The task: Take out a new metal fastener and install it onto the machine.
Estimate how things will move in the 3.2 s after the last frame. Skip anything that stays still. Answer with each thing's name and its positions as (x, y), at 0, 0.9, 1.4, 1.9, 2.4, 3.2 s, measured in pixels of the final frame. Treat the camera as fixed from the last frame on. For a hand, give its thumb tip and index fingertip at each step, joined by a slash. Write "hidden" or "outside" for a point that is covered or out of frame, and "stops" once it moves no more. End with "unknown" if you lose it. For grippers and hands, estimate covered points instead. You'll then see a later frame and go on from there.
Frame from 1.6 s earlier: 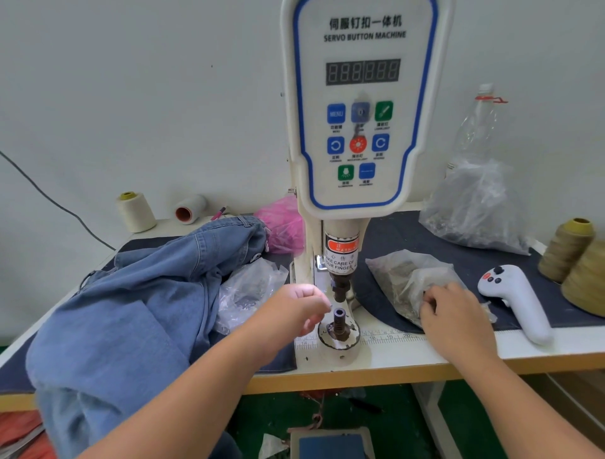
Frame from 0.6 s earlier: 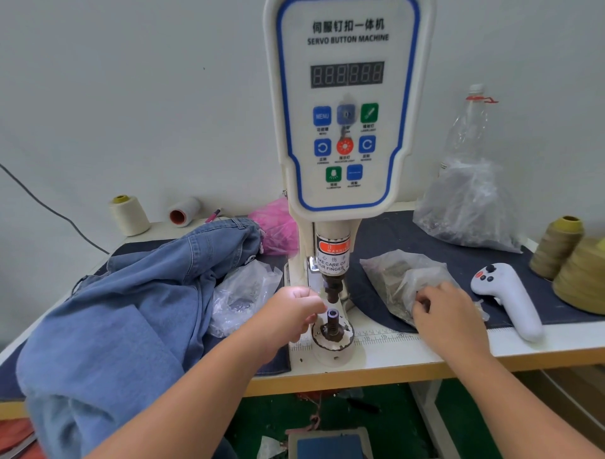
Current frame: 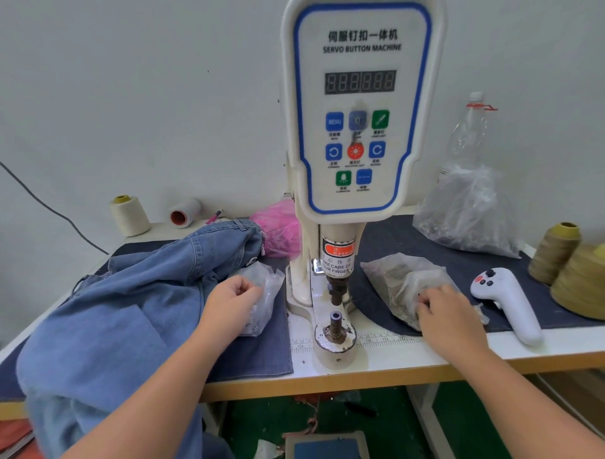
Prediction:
right hand: (421, 297)/(419, 307) (402, 288)/(413, 278) (350, 317)/(358, 308) (339, 316)/(341, 302) (334, 314)/(340, 301) (348, 339)/(346, 303)

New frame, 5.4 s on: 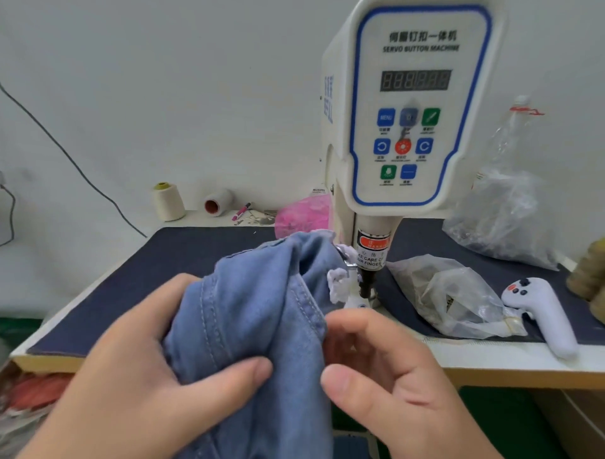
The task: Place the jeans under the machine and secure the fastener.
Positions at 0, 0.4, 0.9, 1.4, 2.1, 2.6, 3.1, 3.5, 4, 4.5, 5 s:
blue denim jeans: (260, 345) (299, 367) (327, 390) (356, 413) (339, 404) (334, 403) (342, 375) (349, 375) (356, 378) (359, 379) (358, 382)
left hand: (267, 375)/(244, 268) (284, 389)/(256, 348) unknown
right hand: (323, 383)/(304, 335) (375, 399)/(386, 399) unknown

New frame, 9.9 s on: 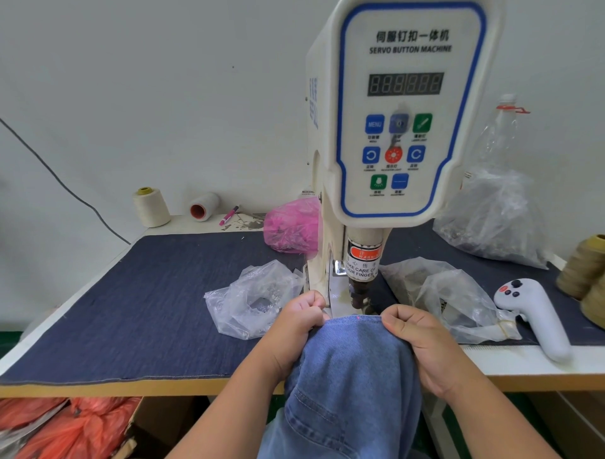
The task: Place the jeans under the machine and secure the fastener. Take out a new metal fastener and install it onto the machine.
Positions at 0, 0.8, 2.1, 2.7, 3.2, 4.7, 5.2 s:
blue denim jeans: (350, 391) (349, 393) (348, 394) (348, 394) (348, 389) (114, 286) (166, 300)
left hand: (322, 328)/(313, 317) (323, 329)/(311, 313) (320, 329)/(311, 312) (319, 330)/(311, 314) (319, 328)/(311, 314) (86, 217)/(57, 201) (252, 271)/(246, 263)
right hand: (380, 321)/(383, 334) (381, 322)/(383, 333) (379, 320)/(380, 334) (380, 321)/(382, 333) (379, 323)/(383, 336) (180, 361)/(199, 277) (438, 338)/(430, 328)

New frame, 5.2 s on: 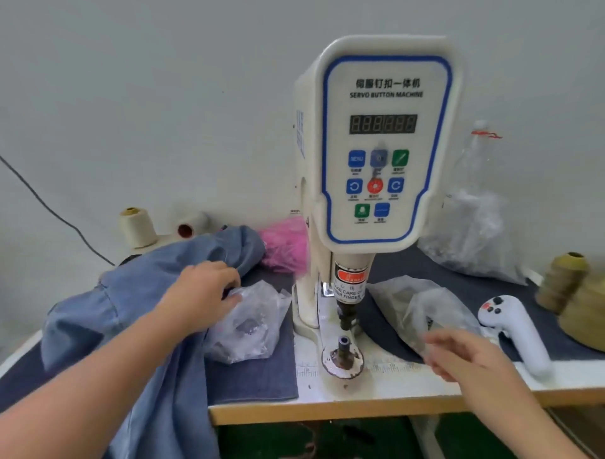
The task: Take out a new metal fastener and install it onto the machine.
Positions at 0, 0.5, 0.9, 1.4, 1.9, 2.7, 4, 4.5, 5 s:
blue denim jeans: (151, 326) (136, 334) stops
small silver fastener tack: hidden hidden hidden (335, 329) (345, 338) stops
left hand: (241, 293)/(235, 285) (248, 326)/(252, 333) (240, 317)/(251, 316) (326, 332)/(336, 330) (341, 335)/(347, 334) (310, 328)/(319, 323) (256, 323)/(260, 322) stops
right hand: (426, 358)/(418, 348) (428, 345)/(421, 347) (427, 342)/(424, 350) (427, 342)/(423, 348) (428, 342)/(424, 349) (430, 339)/(425, 345) (432, 332)/(428, 339) (429, 322)/(420, 336) (406, 322)/(399, 326)

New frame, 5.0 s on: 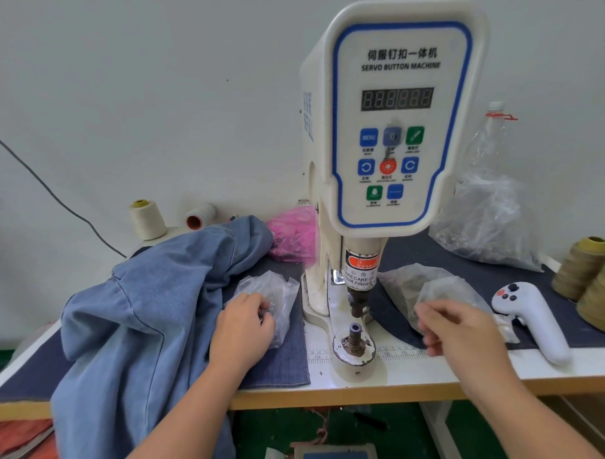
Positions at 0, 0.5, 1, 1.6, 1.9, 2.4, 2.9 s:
right hand: (418, 309)/(411, 313) (357, 323)/(350, 330) (359, 319)/(351, 325) (358, 327)/(349, 324) (355, 325)/(351, 325) (363, 340)/(343, 316) (395, 351)/(383, 337)

